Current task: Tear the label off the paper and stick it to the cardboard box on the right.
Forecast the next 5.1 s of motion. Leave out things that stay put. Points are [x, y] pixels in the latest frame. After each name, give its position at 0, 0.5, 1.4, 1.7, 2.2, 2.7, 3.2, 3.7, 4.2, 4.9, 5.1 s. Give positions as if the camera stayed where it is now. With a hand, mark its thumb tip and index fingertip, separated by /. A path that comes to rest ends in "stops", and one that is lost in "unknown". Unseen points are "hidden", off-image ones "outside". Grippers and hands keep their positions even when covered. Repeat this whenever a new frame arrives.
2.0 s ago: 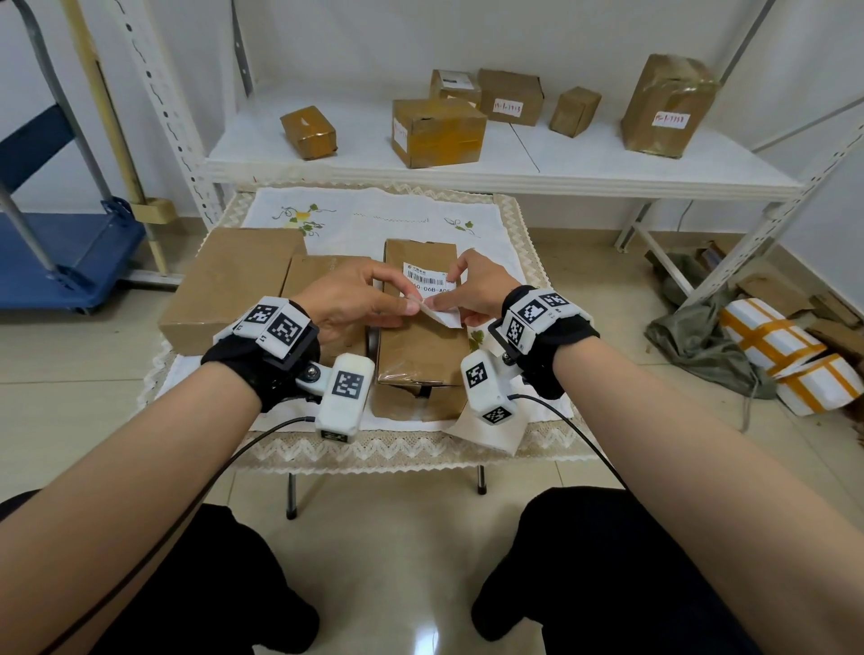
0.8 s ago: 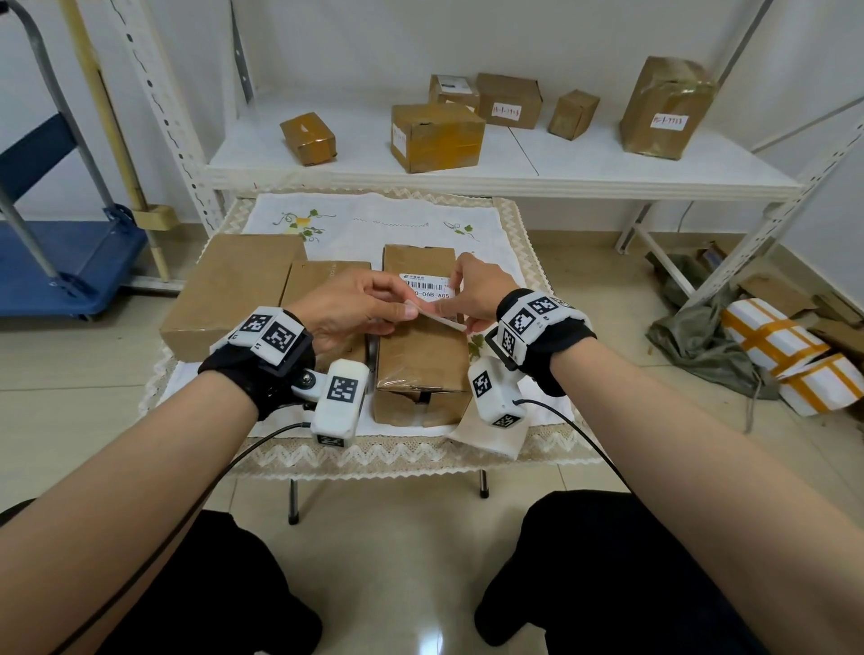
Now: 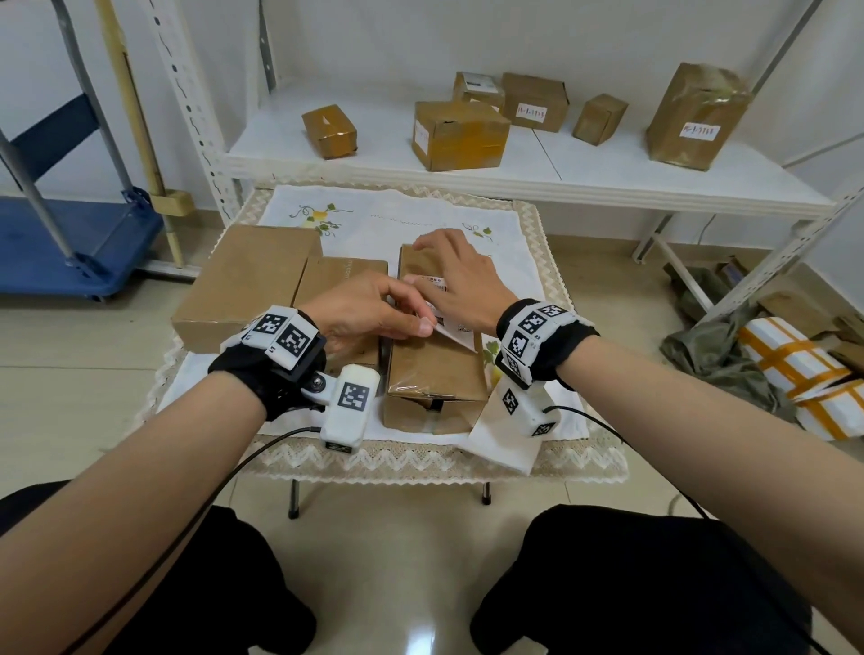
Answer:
left hand: [430, 332]/[432, 324] [432, 336]/[434, 324] [425, 350]/[433, 336] [424, 354]/[432, 338] [429, 320]/[410, 325] [404, 305]/[399, 288] [400, 307]/[395, 288] stops
right hand: [410, 275]/[417, 247] [421, 287]/[420, 246] [416, 284]/[415, 246] [408, 285]/[408, 245] [413, 271]/[417, 230] [406, 269]/[418, 219] [393, 270]/[403, 219] [397, 267]/[406, 219] [414, 268]/[423, 220] [420, 249]/[432, 206] [418, 256]/[428, 212]

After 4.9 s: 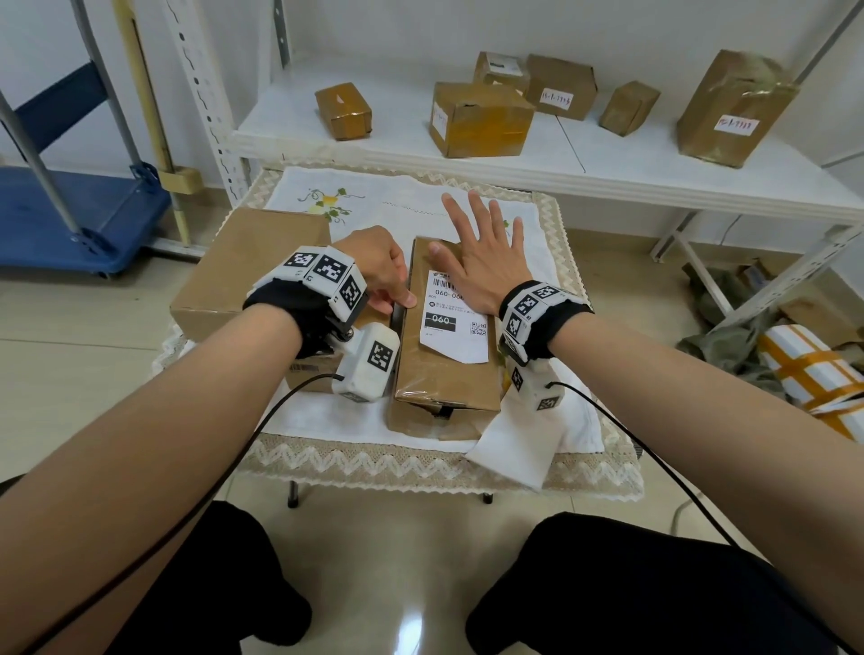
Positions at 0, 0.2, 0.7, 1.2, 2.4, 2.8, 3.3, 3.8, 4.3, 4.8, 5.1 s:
white shipping label: [454, 315] [451, 318] [453, 319] [454, 316] [453, 318] [452, 323] [451, 317] [465, 324] [458, 334] stops
left hand: [412, 305]/[400, 281] [411, 304]/[399, 282] [415, 301]/[403, 285] [417, 303]/[403, 286] [457, 250]/[446, 223] [463, 268]/[454, 225] [462, 300]/[429, 224] [422, 270]/[424, 254] [421, 298]/[436, 240] [401, 286]/[433, 238] [402, 290]/[433, 240]
right hand: [434, 242]/[449, 196] [431, 250]/[444, 202] [433, 247]/[446, 201] [439, 234]/[454, 192] [475, 250]/[487, 219] [480, 255]/[496, 221] [472, 251]/[487, 219] [478, 259]/[492, 220] [415, 265]/[430, 212] [410, 260]/[423, 207] [412, 253]/[422, 204]

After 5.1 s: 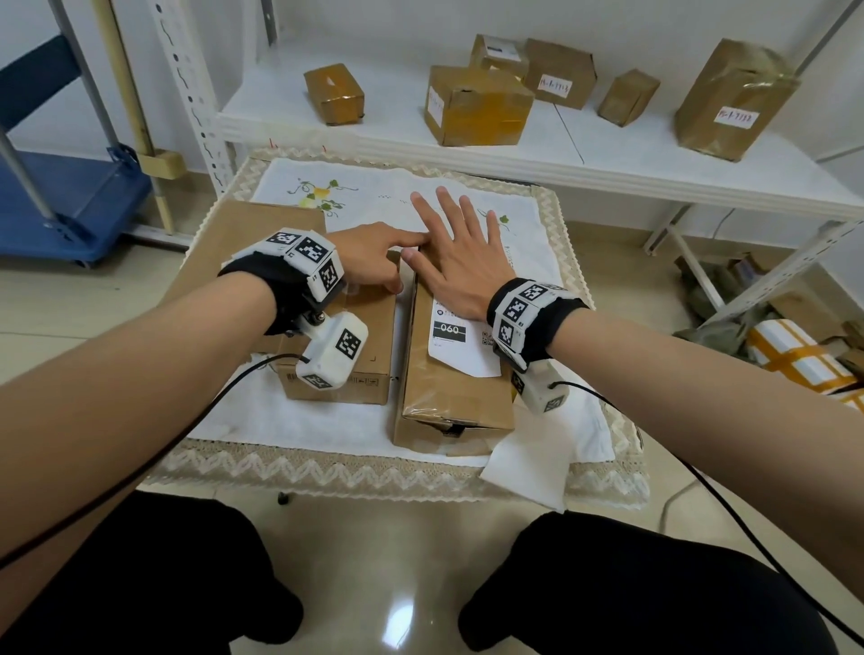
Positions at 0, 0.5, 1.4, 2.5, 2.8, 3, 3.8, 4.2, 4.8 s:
left hand: [397, 285]/[429, 233] [405, 266]/[427, 231] [393, 256]/[426, 233] [411, 269]/[445, 234] [409, 273]/[447, 240] [407, 272]/[446, 241] [414, 275]/[435, 235] [412, 280]/[433, 236] [409, 281]/[437, 241]
right hand: [408, 247]/[418, 195] [419, 244]/[431, 195] [416, 255]/[425, 203] [426, 280]/[451, 228] [429, 289]/[451, 236] [431, 290]/[449, 236] [434, 306]/[455, 252] [442, 279]/[473, 237] [425, 287]/[452, 239]

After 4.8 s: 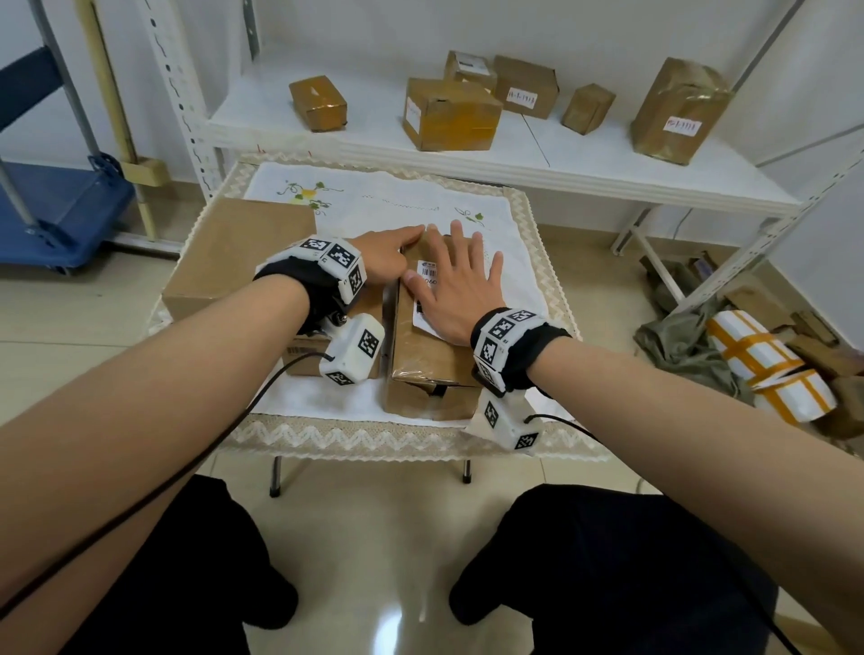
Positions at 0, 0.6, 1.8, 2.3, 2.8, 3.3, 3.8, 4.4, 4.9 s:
white shipping label: [427, 305] [420, 293] [432, 314] [411, 324] [422, 300] [434, 307] [442, 310] stops
left hand: [395, 266]/[419, 232] [429, 227]/[435, 247] [401, 226]/[406, 223] [413, 211]/[415, 237] [408, 228]/[413, 235] [416, 235]/[410, 218] [441, 311]/[430, 242] [404, 256]/[423, 227] [384, 249]/[422, 220]
right hand: [410, 269]/[433, 227] [391, 283]/[421, 233] [408, 265]/[439, 225] [375, 284]/[412, 233] [385, 307]/[419, 240] [423, 285]/[448, 241] [440, 279]/[461, 238] [441, 260]/[466, 221] [425, 252]/[450, 211]

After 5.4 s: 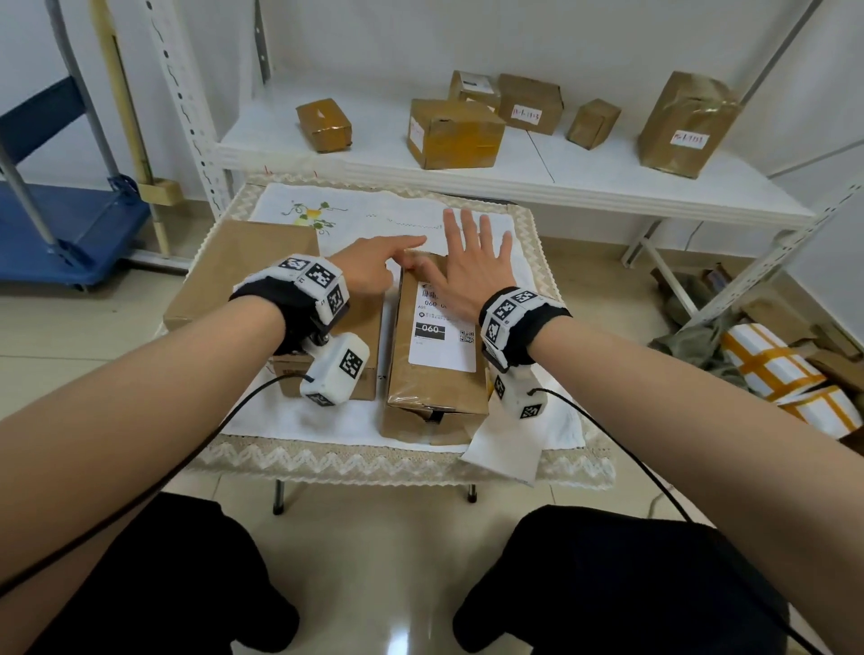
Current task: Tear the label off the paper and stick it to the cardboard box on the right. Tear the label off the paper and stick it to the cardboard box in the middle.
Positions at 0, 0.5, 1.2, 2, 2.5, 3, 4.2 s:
white shipping label: [443, 328] [437, 336] [443, 327] [461, 280] [462, 233] [465, 241] [476, 239]
long narrow taped cardboard box: [439, 351] [439, 351] [439, 351] [449, 302] [460, 251] [462, 262] [471, 256]
left hand: [377, 274]/[415, 241] [369, 264]/[396, 225] [382, 271]/[398, 233] [438, 239]/[424, 250] [454, 218]/[450, 223] [457, 216]/[443, 230] [335, 258]/[320, 265]
right hand: [420, 255]/[450, 212] [383, 275]/[414, 225] [435, 245]/[472, 212] [478, 241]/[480, 268] [477, 200]/[481, 221] [471, 238]/[492, 246] [384, 282]/[393, 303]

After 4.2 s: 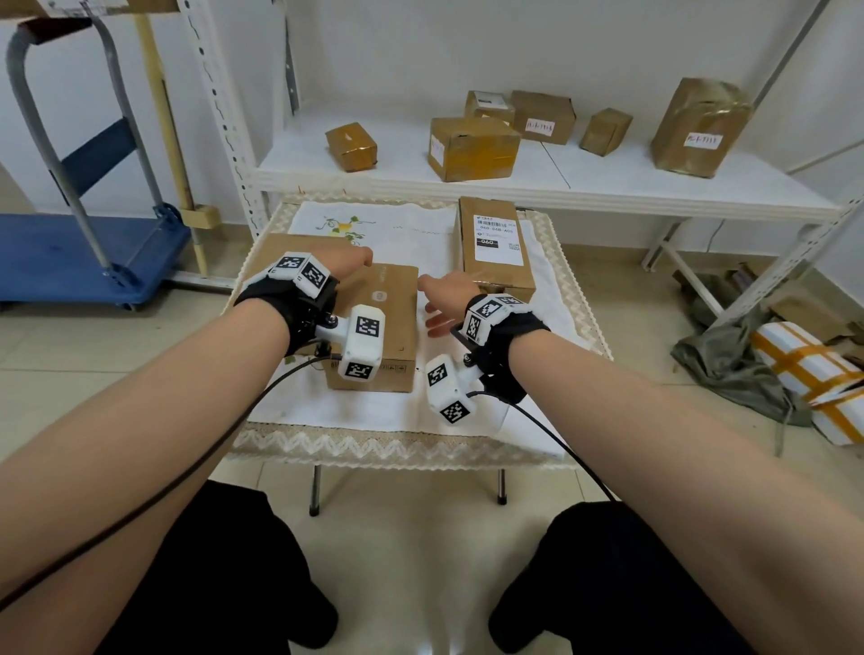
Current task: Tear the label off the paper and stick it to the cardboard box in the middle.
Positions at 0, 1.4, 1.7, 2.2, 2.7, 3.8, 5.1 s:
small flat cardboard box: [374, 324] [442, 367] [452, 362] stops
white label paper strip: [529, 416] [529, 416] [529, 416] [559, 391] [554, 397] [556, 345] [547, 335]
left hand: [371, 261]/[357, 269] [434, 264]/[426, 275] [518, 307]/[517, 312] [546, 358]/[521, 357] [545, 368]/[525, 367] [551, 325]/[529, 303] [527, 294]/[530, 290]
right hand: [416, 282]/[424, 302] [506, 326]/[507, 336] [550, 349]/[569, 355] [565, 373]/[580, 366] [561, 375]/[568, 371] [558, 342]/[594, 295] [561, 308]/[562, 302]

